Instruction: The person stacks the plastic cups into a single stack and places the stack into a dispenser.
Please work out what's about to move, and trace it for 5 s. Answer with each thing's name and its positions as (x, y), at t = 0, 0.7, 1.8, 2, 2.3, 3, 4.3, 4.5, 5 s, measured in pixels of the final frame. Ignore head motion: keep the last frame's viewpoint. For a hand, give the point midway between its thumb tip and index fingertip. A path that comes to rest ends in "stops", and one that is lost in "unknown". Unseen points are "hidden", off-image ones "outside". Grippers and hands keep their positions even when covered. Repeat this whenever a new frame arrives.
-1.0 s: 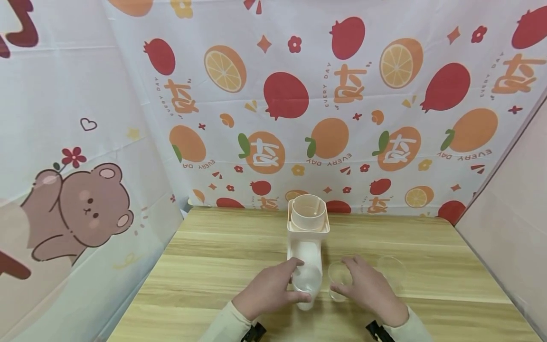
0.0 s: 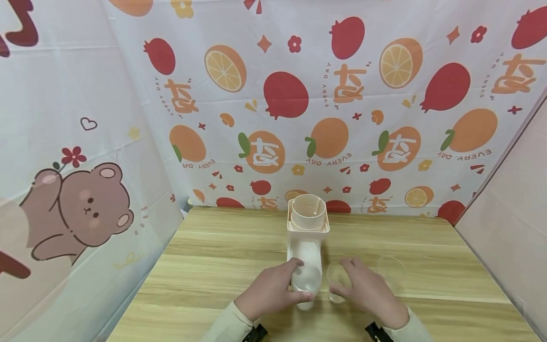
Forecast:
clear plastic cup: (339, 281) (337, 276) (339, 252) (338, 255) (338, 253) (326, 259) (316, 269) (315, 268) (310, 269)
right hand: (321, 277) (319, 275) (324, 252) (322, 254) (321, 252) (312, 260) (301, 269) stops

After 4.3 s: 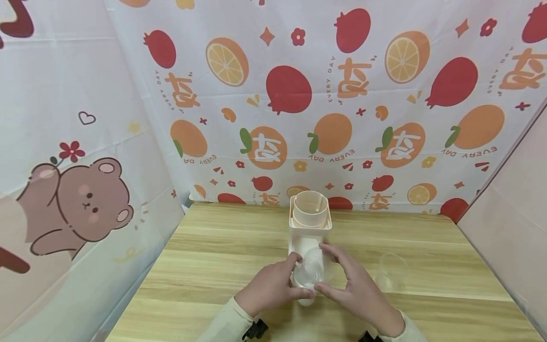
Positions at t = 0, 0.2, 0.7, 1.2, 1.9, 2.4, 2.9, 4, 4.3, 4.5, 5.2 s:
clear plastic cup: (391, 272) (391, 272) (391, 272) (391, 272) (391, 272) (389, 268) (372, 271) (359, 271) (358, 271) (359, 272) (357, 276)
right hand: (303, 267) (302, 268) (301, 268) (304, 272) (353, 273) (357, 277) (341, 281) (338, 260) (341, 264) (343, 265) (341, 271)

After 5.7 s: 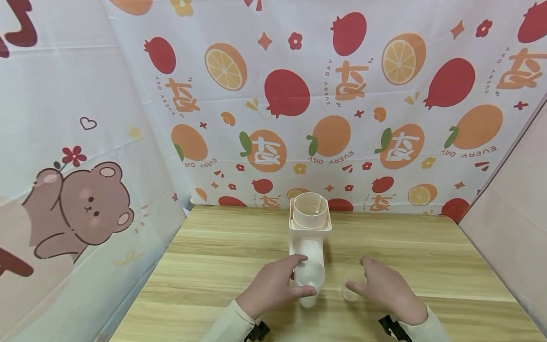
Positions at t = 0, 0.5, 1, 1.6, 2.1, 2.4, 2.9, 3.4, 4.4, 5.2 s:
clear plastic cup: (353, 280) (352, 282) (348, 282) (343, 262) (342, 253) (335, 252) (323, 262) (318, 265) (309, 270) hidden
left hand: (297, 277) (297, 278) (297, 279) (296, 280) (296, 279) (296, 279) (296, 282) (295, 282) (293, 279) (288, 284)
right hand: (339, 277) (338, 279) (333, 274) (327, 261) (330, 253) (330, 254) (317, 262) (309, 266) (305, 270) (307, 284)

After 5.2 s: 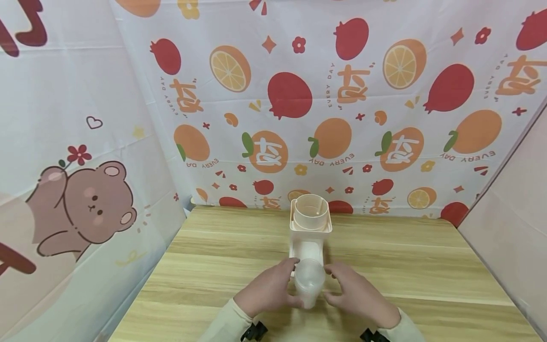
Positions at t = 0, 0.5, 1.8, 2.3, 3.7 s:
stack of clear plastic cups: (309, 282) (308, 282) (312, 256) (313, 235) (312, 195)
left hand: (289, 285) (285, 288) (289, 259) (289, 242) (291, 206)
right hand: (308, 284) (302, 291) (307, 263) (310, 247) (306, 211)

